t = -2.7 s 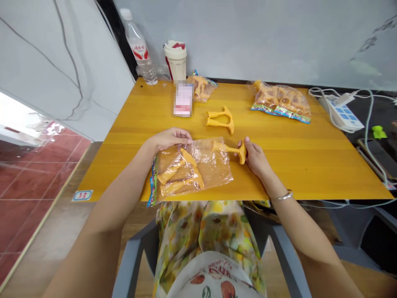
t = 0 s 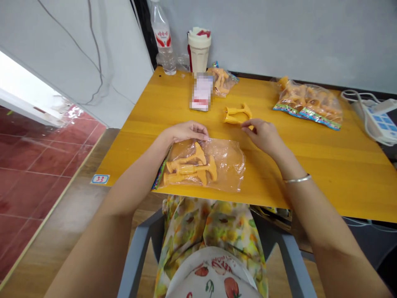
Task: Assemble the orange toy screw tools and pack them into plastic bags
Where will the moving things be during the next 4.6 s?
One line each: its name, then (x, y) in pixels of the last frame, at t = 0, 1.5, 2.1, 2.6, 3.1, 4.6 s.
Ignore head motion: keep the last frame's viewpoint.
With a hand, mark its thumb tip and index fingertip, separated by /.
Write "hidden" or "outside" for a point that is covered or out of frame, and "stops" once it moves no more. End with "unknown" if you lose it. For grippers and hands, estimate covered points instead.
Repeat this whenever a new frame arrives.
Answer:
orange toy screw tool: (238, 121) (213, 150) (206, 157) (200, 158) hidden (189, 153)
orange toy screw tool: (239, 110) (239, 110) (239, 110) (239, 110) (239, 110) (232, 148)
left hand: (209, 141)/(207, 140) (209, 138)/(207, 138) (217, 147)/(211, 146) (219, 148)/(211, 148) (217, 139)/(212, 140) (215, 138)/(209, 139)
right hand: (244, 129)/(240, 128) (225, 151)/(230, 149) (214, 156)/(215, 150) (208, 153)/(213, 159) unknown

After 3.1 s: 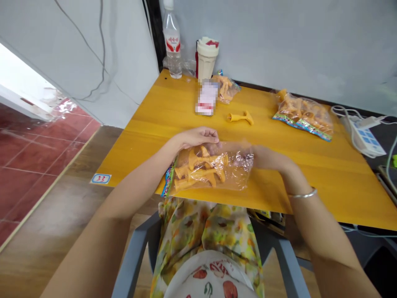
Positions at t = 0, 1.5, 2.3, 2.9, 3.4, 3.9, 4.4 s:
clear plastic bag with colorful header: (208, 168) (208, 166) (203, 168) (200, 167) (194, 164) (193, 168) (211, 161)
orange toy screw tool: (241, 118) (235, 153) (219, 164) (215, 160) (205, 159) hidden hidden
left hand: (222, 144)/(217, 144) (219, 142)/(214, 143) (220, 144)/(215, 145) (221, 144)/(214, 144) (221, 140)/(217, 143) (218, 153)/(220, 153) (233, 133)/(227, 135)

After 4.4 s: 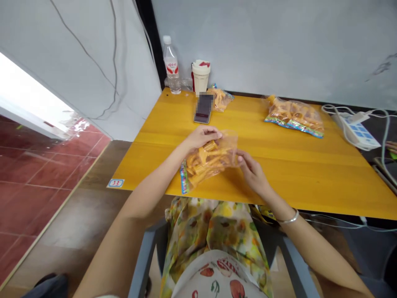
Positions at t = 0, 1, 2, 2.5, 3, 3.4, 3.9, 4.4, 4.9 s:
clear plastic bag with colorful header: (208, 161) (267, 142) (248, 162) (250, 163) (257, 170) (256, 164) (275, 119) (262, 104) (256, 107)
left hand: (225, 136)/(221, 139) (249, 139)/(236, 141) (229, 181)/(228, 182) (229, 174)/(234, 172) (246, 175)/(259, 169) (251, 175)/(257, 163) (257, 159)/(252, 145) (259, 165)/(257, 148) (258, 163)/(256, 146)
right hand: (237, 158)/(229, 154) (314, 146)/(304, 148) (265, 184)/(259, 186) (259, 173)/(260, 183) (288, 172)/(277, 162) (264, 173)/(257, 164) (294, 104)/(291, 113) (268, 92)/(271, 96) (252, 85)/(254, 85)

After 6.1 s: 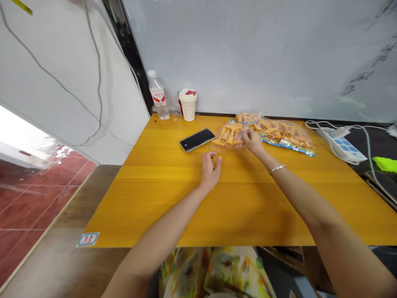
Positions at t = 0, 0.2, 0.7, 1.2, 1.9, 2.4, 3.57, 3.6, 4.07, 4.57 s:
clear plastic bag with colorful header: (229, 137) (236, 154) (237, 168) (229, 173) (231, 182) (220, 168) (219, 163) (219, 163) (220, 167) (222, 169)
left hand: (220, 158)/(217, 156) (217, 156)/(215, 156) (212, 148)/(212, 151) (206, 148)/(210, 156) (213, 164)/(210, 168) (198, 154)/(196, 157) (200, 156)/(196, 153) (200, 156)/(196, 153) (208, 155)/(201, 152) (210, 157)/(205, 154)
right hand: (241, 132)/(246, 137) (252, 152)/(255, 158) (252, 165)/(255, 168) (243, 152)/(244, 154) (255, 150)/(256, 154) (244, 164)/(245, 171) (243, 164)/(240, 153) (243, 164)/(240, 154) (242, 164)/(243, 157) (244, 163)/(242, 163)

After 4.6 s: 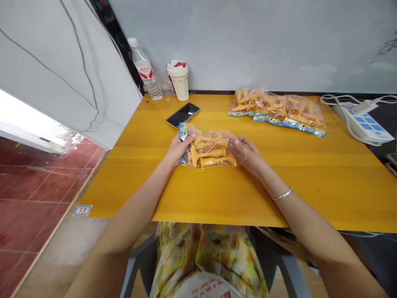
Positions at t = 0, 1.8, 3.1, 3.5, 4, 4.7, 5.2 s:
clear plastic bag with colorful header: (212, 148) (212, 155) (211, 155) (213, 154) (207, 147) (161, 117) (148, 118)
orange toy screw tool: hidden hidden (219, 142) (221, 142) (224, 138) (232, 141) (228, 141)
orange toy screw tool: hidden hidden (206, 154) (207, 153) (214, 149) (219, 146) (226, 163)
orange toy screw tool: hidden hidden (208, 160) (210, 160) (215, 156) (217, 155) (213, 166)
orange toy screw tool: hidden hidden (215, 167) (216, 167) (222, 164) (221, 167) (219, 175)
left hand: (198, 135)/(195, 133) (193, 130)/(196, 134) (191, 129)/(196, 137) (192, 127)/(197, 135) (178, 122)/(183, 130) (128, 118)/(141, 120) (138, 122)/(139, 119)

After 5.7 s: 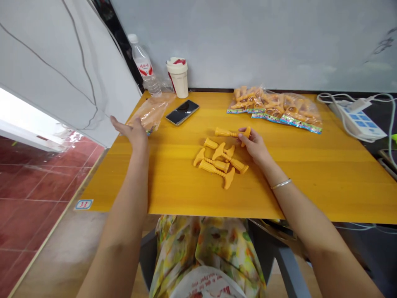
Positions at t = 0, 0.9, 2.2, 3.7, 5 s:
orange toy screw tool: (234, 133) (222, 140) (225, 137) (234, 134) hidden
orange toy screw tool: (218, 147) (218, 147) (218, 147) (226, 147) (237, 135)
orange toy tool cap: (221, 132) (209, 140) (207, 136) (198, 133) hidden
orange toy tool cap: (210, 144) (210, 144) (210, 144) (210, 147) (199, 136)
left hand: (139, 119)/(116, 115) (214, 144)/(212, 135) (214, 143)/(219, 136) (214, 146)/(214, 148) (199, 135)/(195, 135)
right hand: (237, 134)/(239, 131) (227, 139)/(229, 137) (232, 143)/(232, 136) (232, 147)/(226, 150) (244, 138)/(239, 132)

